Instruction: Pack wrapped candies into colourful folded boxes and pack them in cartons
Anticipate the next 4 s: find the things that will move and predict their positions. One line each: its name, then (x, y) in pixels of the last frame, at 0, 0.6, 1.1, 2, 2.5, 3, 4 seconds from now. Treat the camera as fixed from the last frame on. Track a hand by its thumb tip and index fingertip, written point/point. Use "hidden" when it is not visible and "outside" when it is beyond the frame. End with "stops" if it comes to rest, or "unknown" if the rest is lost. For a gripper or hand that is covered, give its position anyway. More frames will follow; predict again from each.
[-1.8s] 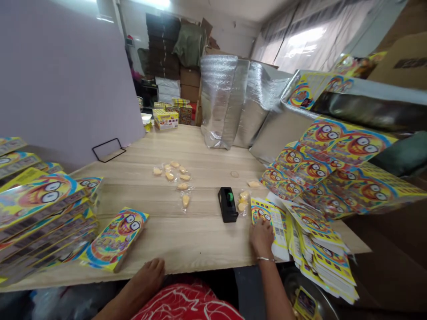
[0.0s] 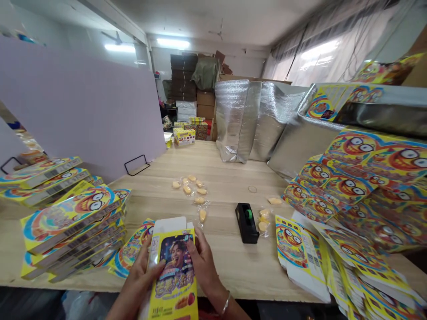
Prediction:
yellow cartoon candy box: (173, 271) (167, 280) (170, 297) (208, 257) (206, 252) (201, 251) (188, 262)
left hand: (166, 257)/(157, 235) (160, 246)/(158, 230) (167, 240)/(170, 235) (186, 249)/(189, 245) (186, 249)/(188, 247) (188, 257)/(192, 258) (183, 296)/(196, 262)
right hand: (189, 239)/(188, 226) (188, 242)/(187, 230) (186, 241)/(187, 241) (254, 226)/(255, 233) (248, 242)/(246, 248) (194, 241)/(198, 233) (209, 228)/(205, 224)

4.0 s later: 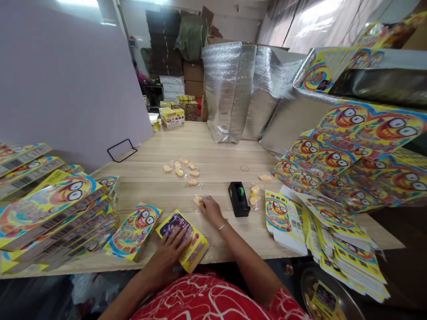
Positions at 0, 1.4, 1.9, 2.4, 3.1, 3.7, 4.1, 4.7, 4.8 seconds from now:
yellow cartoon candy box: (183, 239) hidden (184, 226) (179, 224) stops
wrapped yellow candy: (167, 168) (167, 168) (178, 198) (208, 236) (194, 242) (197, 241) (197, 238) hidden hidden
wrapped yellow candy: hidden hidden hidden (230, 223) (234, 228) (233, 227) (203, 230) hidden hidden
wrapped yellow candy: hidden hidden (202, 172) (213, 183) stops
wrapped yellow candy: hidden hidden (195, 176) (207, 172) stops
right hand: (203, 207)/(199, 204) (175, 164)/(179, 159) (178, 195)/(176, 189) (209, 231)/(210, 234) (194, 236)/(190, 237) (223, 234)/(221, 227) (207, 237)/(199, 233) (197, 226)/(198, 213) (204, 219)/(201, 209)

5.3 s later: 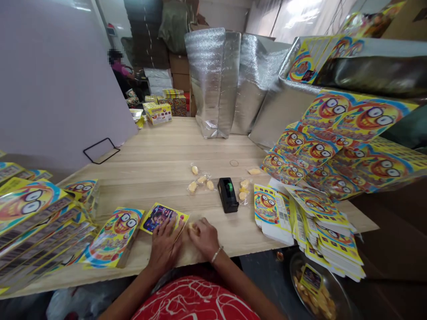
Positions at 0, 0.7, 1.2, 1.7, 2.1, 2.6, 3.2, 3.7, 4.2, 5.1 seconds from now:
yellow cartoon candy box: (165, 222) (173, 225) (172, 261) (170, 262) (174, 265) (169, 264) (170, 268) (169, 267) (171, 268) (173, 220)
wrapped yellow candy: (195, 228) (214, 210) (214, 210) (212, 212) (174, 224) hidden hidden hidden hidden hidden
left hand: (179, 236)/(184, 223) (163, 215)/(171, 219) (173, 257)/(180, 238) (169, 251)/(175, 238) (175, 259)/(179, 243) (170, 240)/(173, 228) (152, 240)/(153, 218) (161, 235)/(165, 228) (164, 229)/(172, 231) (164, 221)/(166, 219)
right hand: (192, 230)/(192, 230) (196, 225)/(195, 209) (177, 249)/(167, 232) (205, 217)/(203, 211) (185, 228)/(177, 227) (185, 234)/(187, 221) (179, 237)/(181, 217) (178, 230)/(179, 228) (183, 226)/(183, 227) (234, 201)/(234, 205)

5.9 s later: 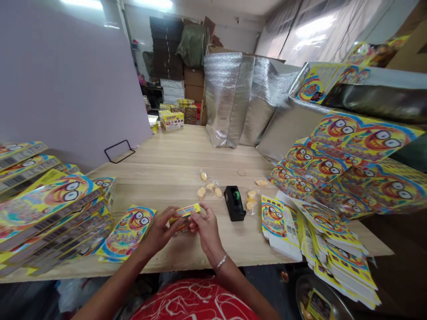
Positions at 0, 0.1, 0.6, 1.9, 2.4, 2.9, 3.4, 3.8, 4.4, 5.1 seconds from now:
yellow cartoon candy box: (185, 220) (185, 219) (189, 215) (125, 229) stops
yellow cartoon candy box: (280, 224) (280, 224) (280, 224) (178, 228) (188, 240) (178, 251) (174, 260) (173, 269) (170, 269) (185, 264)
left hand: (180, 219)/(180, 220) (180, 221)/(181, 222) (188, 216)/(184, 216) (167, 226)/(170, 215) (181, 250)/(188, 243) (184, 252)/(190, 232) (166, 232)/(164, 221) (168, 228)/(166, 225) (163, 223)/(166, 230) (183, 226)/(190, 228)
right hand: (192, 211)/(199, 204) (188, 209)/(195, 204) (198, 219)/(199, 211) (201, 223)/(196, 217) (188, 243)/(194, 240) (188, 230)/(187, 225) (189, 222)/(187, 228) (187, 228)/(184, 227) (183, 226)/(181, 225) (201, 231)/(198, 231)

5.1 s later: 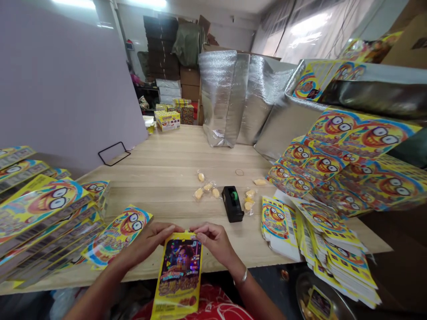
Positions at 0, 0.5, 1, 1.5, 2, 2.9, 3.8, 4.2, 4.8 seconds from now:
yellow cartoon candy box: (179, 272) (181, 217) (184, 223) (183, 225) (178, 221) (183, 226) (181, 226) stops
wrapped yellow candy: (216, 192) (216, 192) (216, 192) (216, 192) (216, 192) (216, 192) (212, 222) hidden hidden
left hand: (178, 231)/(186, 233) (170, 219)/(173, 212) (177, 220)/(182, 215) (177, 221)/(183, 218) (165, 213)/(166, 209) (193, 242)/(194, 224) (190, 241)/(192, 224) stops
right hand: (197, 235)/(194, 235) (242, 210)/(242, 210) (242, 219)/(242, 223) (196, 215)/(201, 206) (198, 215)/(198, 217) (204, 242)/(204, 244) (209, 232)/(206, 224) (203, 241)/(198, 234) (189, 263)/(186, 248)

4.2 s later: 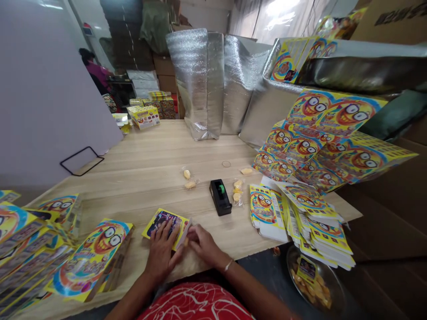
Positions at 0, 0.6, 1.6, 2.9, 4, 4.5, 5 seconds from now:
yellow cartoon candy box: (167, 229) (167, 228) (167, 228) (164, 226) (163, 271) (149, 299) (147, 301)
wrapped yellow candy: (190, 185) (190, 185) (190, 242) hidden hidden hidden hidden
wrapped yellow candy: (187, 174) (187, 174) (197, 244) hidden hidden hidden hidden
left hand: (180, 244)/(181, 225) (179, 243)/(180, 226) (180, 243)/(180, 226) (178, 241)/(180, 224) (149, 251)/(150, 228) (135, 252)/(136, 259) (139, 249)/(149, 239)
right hand: (193, 242)/(186, 236) (179, 268)/(175, 253) (195, 253)/(191, 250) (188, 240)/(181, 231) (180, 236)/(177, 222) (171, 245)/(166, 230) (166, 240)/(165, 239)

